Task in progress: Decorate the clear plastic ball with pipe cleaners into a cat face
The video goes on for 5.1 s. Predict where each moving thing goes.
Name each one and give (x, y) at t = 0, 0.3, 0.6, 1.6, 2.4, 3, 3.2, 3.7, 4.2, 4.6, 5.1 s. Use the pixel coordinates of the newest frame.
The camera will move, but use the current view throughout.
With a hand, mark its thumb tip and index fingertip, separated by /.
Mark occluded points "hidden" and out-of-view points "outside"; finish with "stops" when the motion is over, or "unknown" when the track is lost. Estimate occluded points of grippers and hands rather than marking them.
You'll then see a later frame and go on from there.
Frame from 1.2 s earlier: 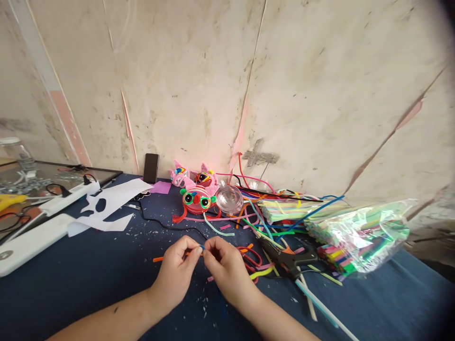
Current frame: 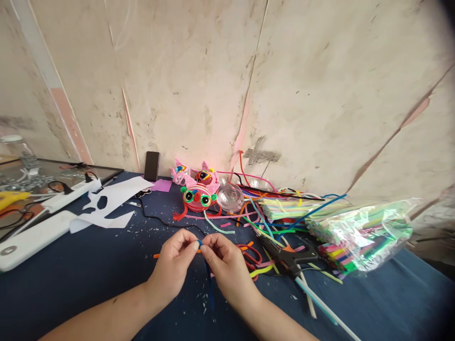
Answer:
blue pipe cleaner with coiled end: (203, 256) (204, 258) (207, 246) (203, 247) (201, 248) (203, 246) (201, 250) (184, 217) (182, 212) stops
red-handled scissors: (250, 256) (250, 256) (250, 256) (250, 256) (250, 256) (250, 256) (250, 256) (250, 256) (250, 256) (235, 254) (235, 245)
left hand: (197, 241)/(196, 248) (199, 240)/(199, 247) (199, 231)/(202, 242) (199, 237)/(199, 248) (198, 242)/(198, 248) (200, 243)/(201, 250) (197, 249)/(197, 255) (180, 218)/(175, 221) (177, 215)/(174, 217) stops
right hand: (200, 243)/(203, 251) (200, 241)/(203, 251) (205, 237)/(209, 245) (204, 243)/(205, 253) (202, 244)/(203, 252) (207, 250)/(208, 255) (202, 253)/(204, 259) (287, 226)/(282, 228) (230, 250)/(224, 257) (248, 255)/(240, 251) (237, 253)/(234, 232)

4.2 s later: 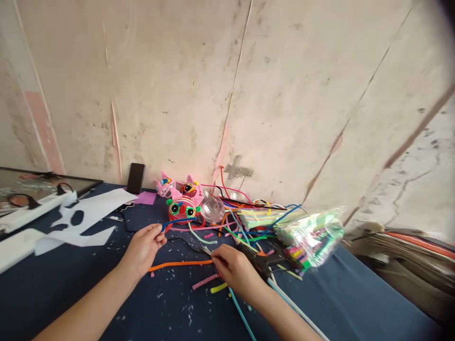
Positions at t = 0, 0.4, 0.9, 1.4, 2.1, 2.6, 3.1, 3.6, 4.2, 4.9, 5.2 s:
blue pipe cleaner with coiled end: (171, 224) (172, 224) (170, 225) (187, 244) (183, 250) (179, 248) (178, 245) (179, 247) (182, 244) (175, 239) (178, 243)
red-handled scissors: (210, 253) (219, 259) (222, 251) (192, 262) (201, 253) (211, 249) (218, 254) (213, 260) stops
black hot glue gun: (259, 263) (259, 263) (259, 263) (259, 263) (259, 263) (259, 263) (259, 263) (258, 257) (262, 238) (216, 250) (215, 254)
left hand: (167, 226)/(163, 229) (167, 225)/(162, 230) (167, 226)/(163, 230) (180, 242)/(177, 248) (182, 246)/(181, 253) (179, 240)/(178, 247) (179, 241)/(177, 244) (179, 243)/(176, 244) (183, 237)/(180, 245) stops
right hand: (215, 258)/(209, 264) (229, 262)/(223, 259) (220, 260)/(217, 241) (185, 269)/(182, 249) (198, 256)/(194, 252) (211, 258)/(208, 247) (221, 259)/(217, 259) (277, 263)/(261, 253) (258, 244)/(256, 244) (212, 265)/(210, 257) (212, 266)/(210, 261)

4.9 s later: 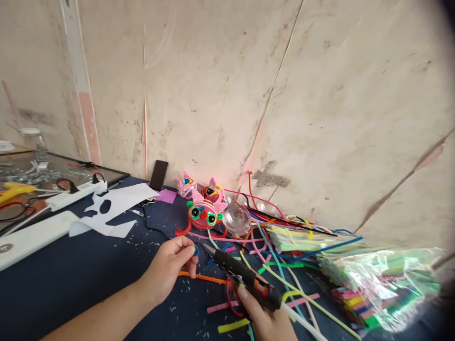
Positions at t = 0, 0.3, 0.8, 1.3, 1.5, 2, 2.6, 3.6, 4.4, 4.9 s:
blue pipe cleaner with coiled end: (196, 251) (198, 255) (199, 256) (219, 290) (219, 292) (221, 286) (222, 285) (224, 301) (203, 267) (200, 267)
black hot glue gun: (246, 278) (245, 286) (248, 283) (237, 284) (239, 283) (243, 279) (245, 278) (243, 281) (248, 289) (252, 291)
left hand: (200, 246)/(194, 254) (202, 249)/(196, 256) (202, 251)/(196, 258) (220, 290)/(215, 300) (224, 287)/(218, 297) (224, 282)/(219, 294) (226, 285)/(220, 293) (222, 300)/(217, 303) (205, 265)/(200, 267) (203, 266)/(198, 268)
right hand: (236, 291)/(232, 277) (237, 295)/(233, 284) (238, 293)/(239, 284) (218, 295)/(219, 294) (220, 291)/(220, 296) (221, 286)/(222, 295) (223, 285)/(223, 296) (227, 285)/(229, 299) (240, 298)/(238, 313) (242, 301)/(243, 319)

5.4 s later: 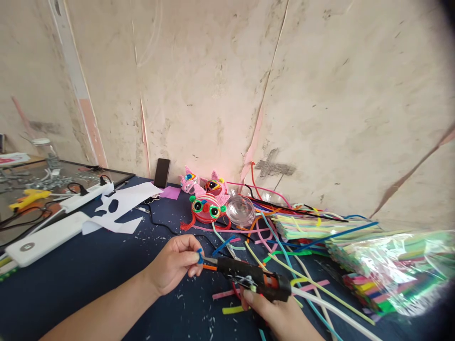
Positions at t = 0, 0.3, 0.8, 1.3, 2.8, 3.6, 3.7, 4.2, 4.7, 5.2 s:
blue pipe cleaner with coiled end: (200, 257) (199, 252) (201, 252) (203, 258) (204, 258) (201, 256) (200, 255) (201, 265) (205, 273) (206, 272)
black hot glue gun: (252, 278) (255, 279) (256, 273) (251, 277) (272, 275) (286, 296) (286, 306) (285, 318) stops
left hand: (202, 255)/(199, 257) (201, 250)/(198, 254) (203, 251)/(197, 253) (204, 259)/(199, 259) (206, 260)/(200, 261) (203, 257)/(198, 258) (202, 255)/(198, 257) (202, 266)/(197, 266) (204, 273)/(202, 272) (208, 271)/(202, 271)
right hand: (240, 288)/(245, 305) (243, 289)/(248, 309) (243, 279)/(246, 295) (239, 285)/(241, 292) (256, 285)/(249, 296) (299, 307)/(286, 304) (313, 309)/(289, 294) (210, 256)/(200, 260) (212, 265)/(202, 269) (219, 267)/(204, 273)

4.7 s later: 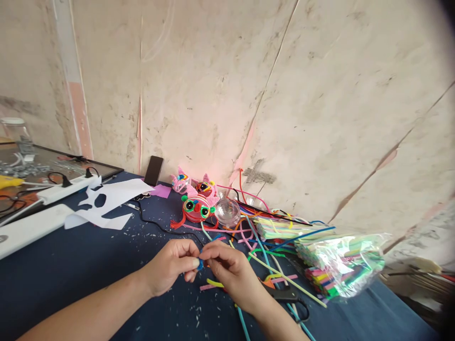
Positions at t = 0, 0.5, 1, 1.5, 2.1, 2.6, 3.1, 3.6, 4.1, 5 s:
blue pipe cleaner with coiled end: (200, 264) (201, 263) (201, 262) (201, 260) (202, 259) stops
left hand: (199, 264)/(197, 264) (203, 262)/(197, 262) (203, 260)/(197, 261) (203, 259)/(198, 260) (204, 258)/(199, 260) (204, 256)/(200, 255) (202, 259)/(200, 256) (199, 253)/(196, 251) (200, 254)/(196, 251) (201, 257)/(197, 253)
right hand: (207, 257)/(198, 261) (212, 258)/(200, 264) (214, 258)/(199, 264) (205, 266)/(199, 263) (205, 262)/(200, 261) (206, 260)/(202, 260) (206, 260)/(202, 260) (207, 259)/(202, 256) (208, 256)/(209, 265) (205, 263)/(203, 260)

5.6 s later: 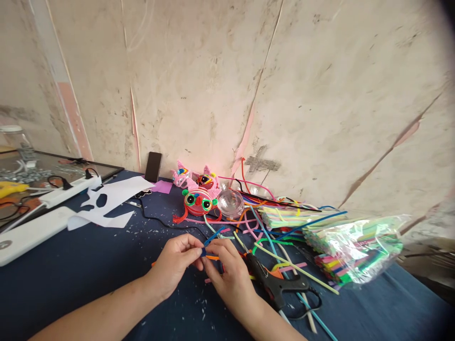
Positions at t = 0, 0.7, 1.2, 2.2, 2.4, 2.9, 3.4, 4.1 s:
right hand: (206, 255)/(203, 255) (209, 253)/(206, 253) (210, 252)/(206, 254) (207, 245)/(206, 257) (206, 247)/(205, 258) (204, 249)/(205, 241) (203, 250)/(204, 254) (203, 251)/(204, 259)

